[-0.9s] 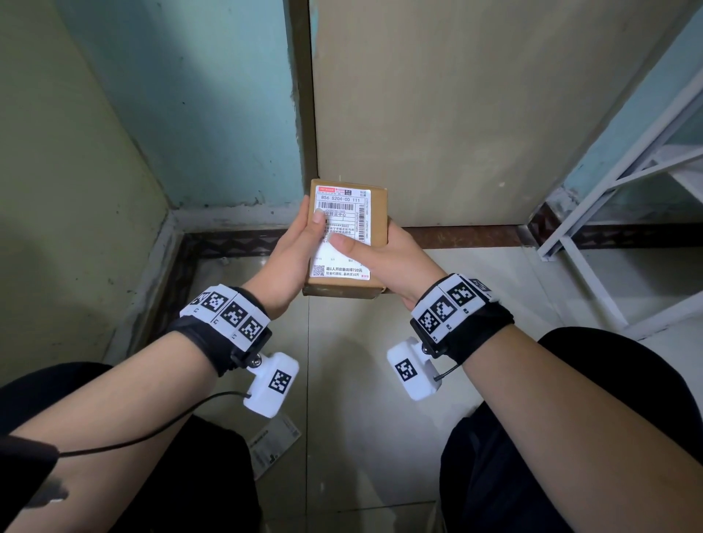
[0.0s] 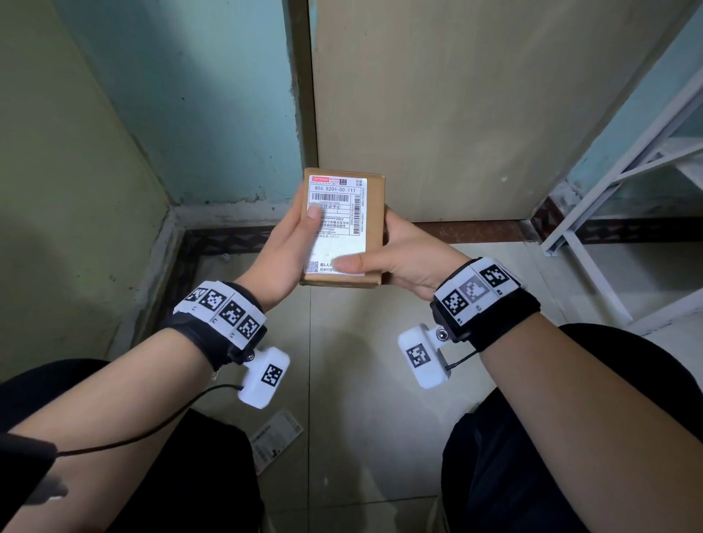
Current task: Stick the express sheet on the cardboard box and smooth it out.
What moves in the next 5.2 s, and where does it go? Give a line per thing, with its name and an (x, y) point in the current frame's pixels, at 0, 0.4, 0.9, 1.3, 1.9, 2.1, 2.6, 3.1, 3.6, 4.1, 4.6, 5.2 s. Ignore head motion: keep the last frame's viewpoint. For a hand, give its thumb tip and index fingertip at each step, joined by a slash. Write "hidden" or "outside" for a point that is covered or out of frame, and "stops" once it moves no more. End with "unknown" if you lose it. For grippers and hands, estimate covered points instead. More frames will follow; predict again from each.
small cardboard box with white shipping label: (343, 226) (350, 228) (332, 260) (346, 263) (342, 261) (346, 249) (314, 231) (319, 228) (335, 240) (333, 236) (336, 226) (350, 236)
left hand: (317, 205)/(331, 191) (340, 220)/(325, 190) (310, 197)/(302, 215) (323, 205)/(323, 226) (305, 195)/(321, 229) (334, 220)/(333, 224) (305, 205)/(300, 217) (311, 195)/(304, 210) (335, 213)/(323, 206) (319, 203)/(311, 207) (308, 197)/(326, 205) (317, 223)/(341, 224)
right hand: (337, 271)/(339, 215) (351, 211)/(353, 208) (342, 220)/(349, 235) (353, 208)/(372, 237) (333, 225)/(363, 235) (361, 207)/(358, 233) (335, 226)/(336, 200) (325, 255)/(358, 201) (349, 216)/(355, 214) (325, 268)/(342, 217) (349, 207)/(341, 210) (369, 216)/(358, 225)

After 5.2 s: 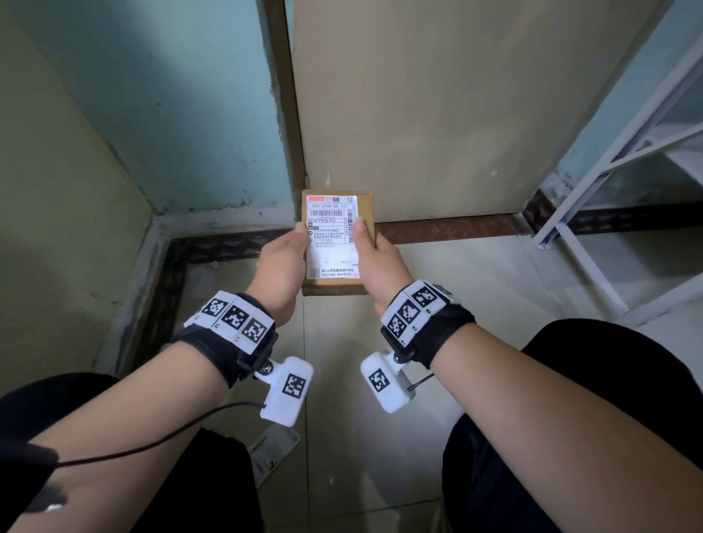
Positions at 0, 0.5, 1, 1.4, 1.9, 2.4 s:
small cardboard box with white shipping label: (337, 240) (329, 277) (334, 290) (342, 314) (340, 344) (341, 349)
left hand: (302, 228)/(327, 227) (304, 264)/(315, 275) (309, 290)/(319, 291) (319, 314)/(328, 322) (323, 344)/(322, 344) (323, 352)/(320, 349)
right hand: (355, 218)/(345, 228) (355, 256)/(337, 273) (364, 257)/(340, 283) (362, 303)/(358, 323) (356, 336)/(352, 351) (353, 342)/(344, 350)

